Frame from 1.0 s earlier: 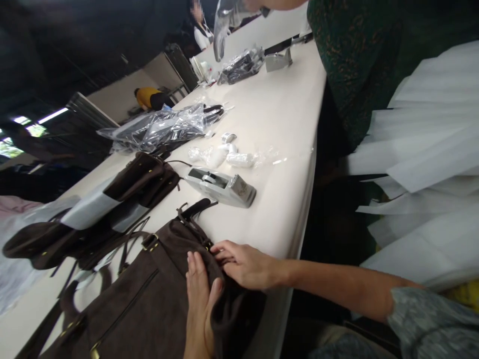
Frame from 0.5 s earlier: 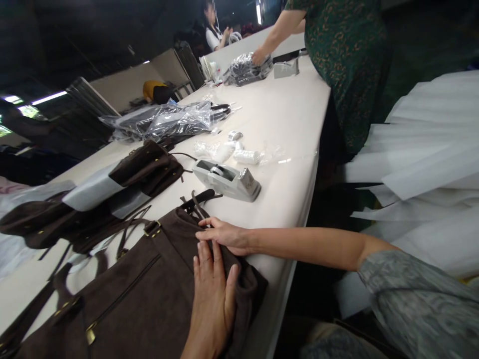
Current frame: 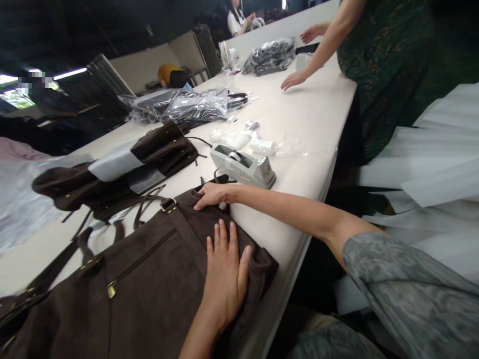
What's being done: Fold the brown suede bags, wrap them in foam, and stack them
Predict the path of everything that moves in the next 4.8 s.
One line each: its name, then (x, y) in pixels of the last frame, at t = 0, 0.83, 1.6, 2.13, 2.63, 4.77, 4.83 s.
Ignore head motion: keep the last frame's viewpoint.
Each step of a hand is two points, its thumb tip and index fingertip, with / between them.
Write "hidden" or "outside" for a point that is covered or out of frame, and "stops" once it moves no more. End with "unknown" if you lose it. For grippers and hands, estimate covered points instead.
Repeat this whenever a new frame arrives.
brown suede bag: (153, 289) (174, 309) (149, 316) (150, 319) (151, 329) (142, 311) (140, 314)
left hand: (243, 248)/(232, 224) (248, 254)/(235, 222) (250, 293)/(244, 258) outside outside unknown
right hand: (194, 209)/(199, 208) (198, 218)/(194, 200) (113, 342)/(96, 323) (110, 336)/(75, 345) outside/(39, 354) outside outside

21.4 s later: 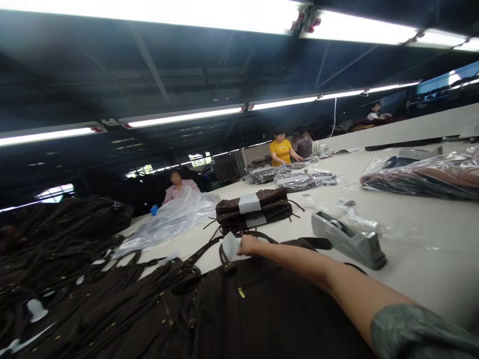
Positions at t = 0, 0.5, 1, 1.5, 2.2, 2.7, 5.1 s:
brown suede bag: hidden hidden hidden (270, 333) (275, 344) (276, 332) (271, 315)
white foam strip: (231, 246) (244, 206) (270, 297) (288, 329) (300, 344) (294, 323) (277, 316)
right hand: (238, 251)/(242, 247) (247, 184)/(252, 188) (289, 319)/(311, 330) outside outside outside (273, 286)/(285, 298)

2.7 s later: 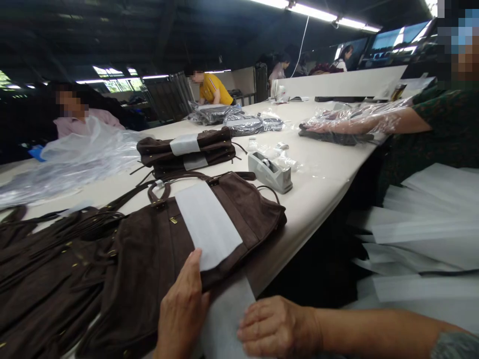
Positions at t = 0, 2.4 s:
brown suede bag: (191, 249) (195, 238)
white foam strip: (210, 239) (198, 238)
left hand: (197, 286)/(202, 252) (198, 273)/(211, 264)
right hand: outside/(247, 358) (193, 218)/(204, 225)

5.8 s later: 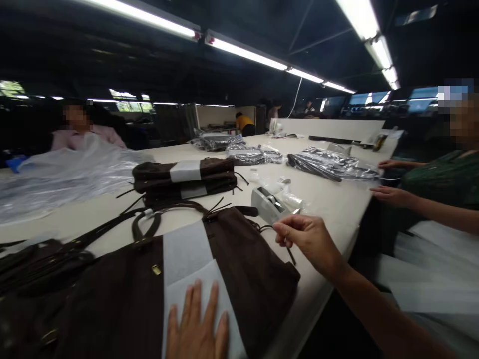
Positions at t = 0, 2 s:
brown suede bag: (180, 289) (201, 245)
white foam strip: (193, 284) (185, 246)
piece of clear tape: (275, 227) (199, 262)
right hand: (272, 227)/(273, 233) (284, 208)/(287, 211)

